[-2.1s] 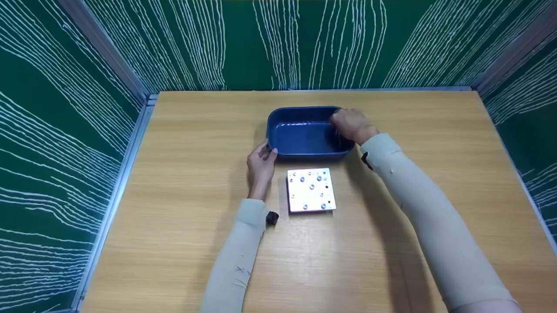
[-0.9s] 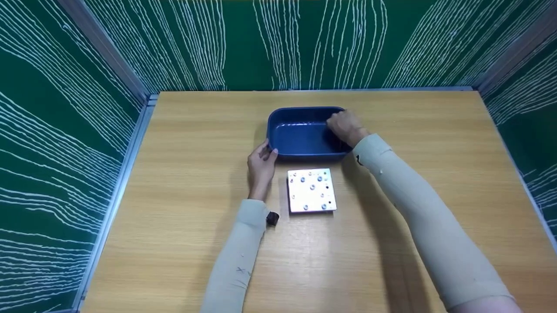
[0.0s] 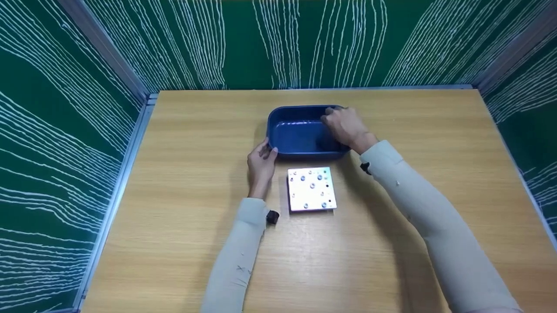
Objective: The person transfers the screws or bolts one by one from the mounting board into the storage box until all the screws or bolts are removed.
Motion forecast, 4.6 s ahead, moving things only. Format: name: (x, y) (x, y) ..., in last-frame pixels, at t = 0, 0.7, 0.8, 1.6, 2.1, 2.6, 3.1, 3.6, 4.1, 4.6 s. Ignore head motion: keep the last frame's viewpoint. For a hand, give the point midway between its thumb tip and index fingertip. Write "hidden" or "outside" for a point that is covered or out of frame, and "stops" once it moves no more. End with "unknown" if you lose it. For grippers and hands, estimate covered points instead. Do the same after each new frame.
small silver screw: (310, 172) (310, 172) (310, 172) hidden hidden hidden hidden hidden (311, 169) (324, 149)
right hand: (337, 121) (328, 134) (328, 137) (321, 165) (320, 167) (320, 170) (316, 170) (317, 170) (318, 167) (330, 146)

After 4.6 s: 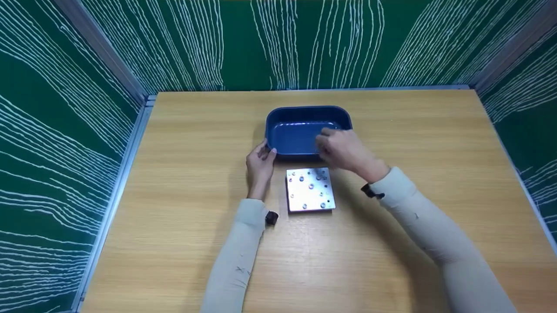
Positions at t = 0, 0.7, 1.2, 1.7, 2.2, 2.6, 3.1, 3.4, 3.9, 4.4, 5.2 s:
small silver screw: (322, 150) (334, 132) (332, 131) (330, 131) (328, 130) (328, 132) hidden hidden hidden hidden hidden
right hand: (329, 147) (339, 128) (337, 125) (334, 125) (338, 125) (341, 126) (342, 125) (343, 125) (340, 125) (329, 127) (327, 131)

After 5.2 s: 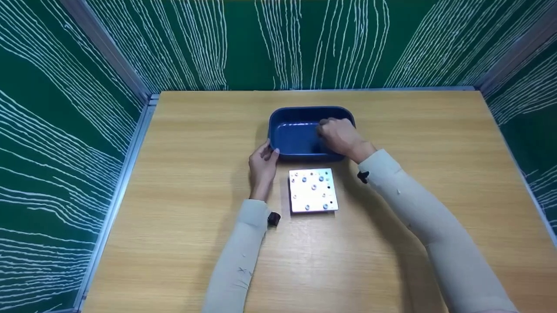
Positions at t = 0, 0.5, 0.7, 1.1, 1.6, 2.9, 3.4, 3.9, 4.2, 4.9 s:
right hand: (331, 132) (323, 138) (321, 141) (318, 151) (315, 157) (306, 172) stops

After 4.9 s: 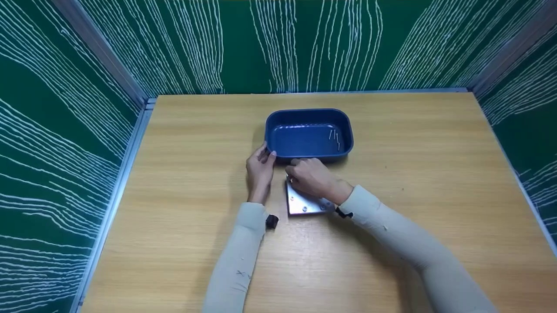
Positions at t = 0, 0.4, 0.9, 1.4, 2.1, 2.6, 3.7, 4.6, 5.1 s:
small silver screw: hidden hidden hidden hidden hidden hidden (320, 153) (335, 136) (334, 134)
right hand: (302, 175) (300, 174) (302, 174) (302, 172) (304, 172) (308, 170) (323, 151) (338, 134) (339, 131)

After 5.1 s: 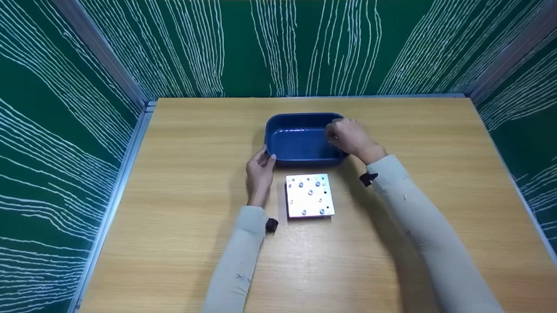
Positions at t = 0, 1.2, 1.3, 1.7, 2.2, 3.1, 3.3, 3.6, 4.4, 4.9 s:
right hand: (338, 134) (334, 131) (334, 130) (336, 130) (334, 131) (333, 130) (331, 129) (328, 130) (319, 145) (316, 155)

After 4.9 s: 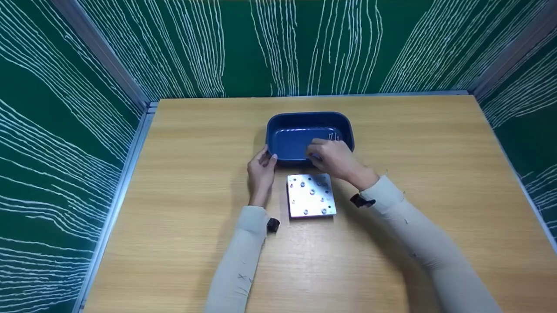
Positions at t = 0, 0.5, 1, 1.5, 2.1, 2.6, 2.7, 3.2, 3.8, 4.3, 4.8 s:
small silver screw: (293, 202) (293, 202) (293, 202) (293, 202) (294, 201) hidden hidden hidden hidden (301, 190) (306, 182)
right hand: (318, 155) (315, 165) (316, 174) (310, 187) (302, 199) (301, 196) (301, 198) (303, 198) (305, 197) (309, 189) (316, 179)

